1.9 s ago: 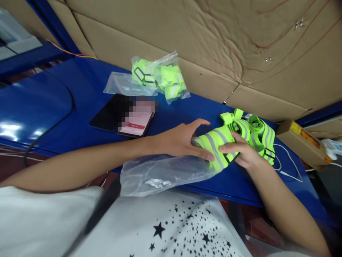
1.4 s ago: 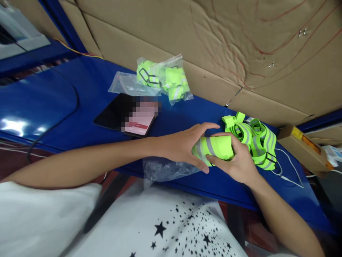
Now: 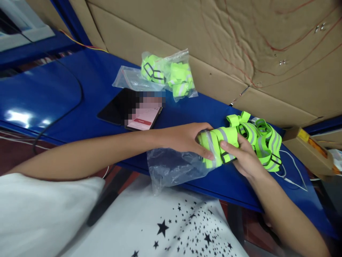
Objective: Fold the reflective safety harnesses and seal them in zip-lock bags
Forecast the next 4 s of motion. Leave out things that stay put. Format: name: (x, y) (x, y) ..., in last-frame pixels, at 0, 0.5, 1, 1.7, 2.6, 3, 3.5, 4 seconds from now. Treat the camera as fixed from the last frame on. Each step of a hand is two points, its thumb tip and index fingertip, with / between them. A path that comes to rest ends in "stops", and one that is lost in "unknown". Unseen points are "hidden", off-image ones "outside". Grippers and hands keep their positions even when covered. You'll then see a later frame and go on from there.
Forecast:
neon green reflective harness: (218, 146) (218, 142) (215, 146) (208, 145) (198, 157) (201, 154) (188, 161) (204, 149)
clear zip-lock bag: (178, 166) (179, 162) (179, 164) (179, 164) (179, 169) (185, 167) (184, 161) (205, 144)
left hand: (215, 160)/(216, 137) (219, 155)/(222, 124) (215, 158)/(223, 128) (218, 159)/(222, 125) (197, 176)/(226, 131) (205, 171)/(228, 127) (220, 160)/(225, 118) (220, 119)/(221, 115)
right hand: (218, 143)/(218, 135) (220, 144)/(220, 130) (209, 153)/(212, 137) (215, 153)/(222, 133) (211, 157)/(212, 145) (212, 151)/(215, 142) (212, 164)/(205, 152) (241, 137)/(233, 136)

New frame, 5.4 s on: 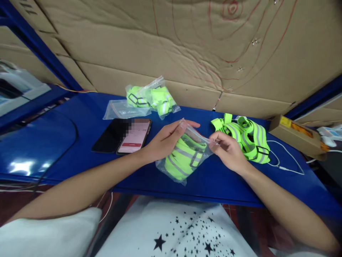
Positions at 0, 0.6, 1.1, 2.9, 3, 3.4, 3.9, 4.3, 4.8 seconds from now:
neon green reflective harness: (184, 157) (185, 167) (187, 178) hidden hidden hidden (183, 154) (186, 164) (197, 147)
clear zip-lock bag: (184, 152) (185, 162) (187, 175) hidden hidden hidden (189, 146) (191, 159) (206, 138)
left hand: (189, 122)/(198, 127) (201, 160)/(204, 129) (203, 171)/(204, 135) unknown
right hand: (209, 143)/(211, 146) (207, 146)/(209, 148) (203, 148)/(205, 150) (195, 148)/(193, 148) unknown

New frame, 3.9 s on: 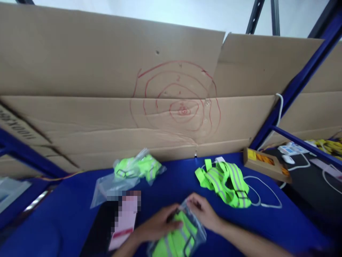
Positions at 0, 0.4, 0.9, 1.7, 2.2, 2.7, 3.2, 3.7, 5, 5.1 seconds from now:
neon green reflective harness: (175, 239) (181, 249) (187, 219) (166, 160) stops
clear zip-lock bag: (178, 234) (182, 244) (191, 215) (170, 161) stops
neon green reflective harness: (215, 178) (215, 178) (215, 178) (215, 178) (215, 178) (217, 179) (219, 172) (206, 175) (194, 179) (196, 178)
left hand: (186, 224)/(187, 216) (188, 210)/(189, 207) (190, 221)/(184, 199) (120, 181)/(108, 183) (118, 183)/(108, 186) unknown
right hand: (186, 202)/(187, 207) (189, 203)/(188, 206) (200, 188)/(196, 187) (192, 204)/(188, 203) (201, 186)/(199, 175) (215, 184)/(214, 168) (216, 170)/(214, 156) (199, 152)/(191, 155) (197, 161)/(194, 143) (196, 163)/(192, 149)

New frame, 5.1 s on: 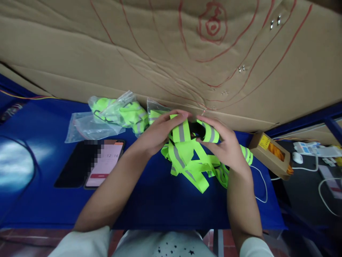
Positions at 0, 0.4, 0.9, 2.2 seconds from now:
neon green reflective harness: (190, 148) (195, 156) (190, 156) hidden
left hand: (188, 113)/(190, 117) (202, 148)/(209, 123) (196, 138)/(198, 129) (194, 173)/(188, 156)
right hand: (199, 139)/(200, 116) (211, 122)/(205, 118) (201, 141)/(198, 117) (218, 162)/(198, 150)

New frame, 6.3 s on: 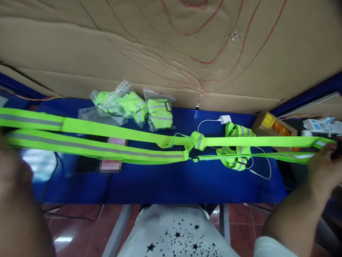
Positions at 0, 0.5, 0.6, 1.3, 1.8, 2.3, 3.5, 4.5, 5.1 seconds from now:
neon green reflective harness: hidden (183, 153) (183, 154) (190, 158) (190, 155) (195, 147) (205, 123) (190, 130) (194, 133)

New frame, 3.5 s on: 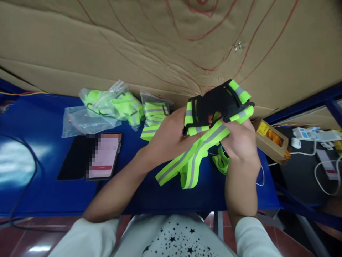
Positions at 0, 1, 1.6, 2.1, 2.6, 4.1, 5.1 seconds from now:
neon green reflective harness: (206, 132) (190, 139) (194, 142) (190, 148) (205, 141) (197, 140) (207, 134)
left hand: (207, 128)/(207, 116) (200, 133)/(207, 123) (204, 151)/(197, 143) (200, 146)/(196, 142) (208, 156)/(210, 163) (211, 151)/(215, 150) (199, 158)/(200, 155)
right hand: (219, 112)/(208, 113) (201, 125)/(226, 74) (202, 117)/(206, 118) (186, 137)/(185, 118) (215, 114)/(209, 111) (195, 128)/(198, 115) (207, 131)/(202, 122)

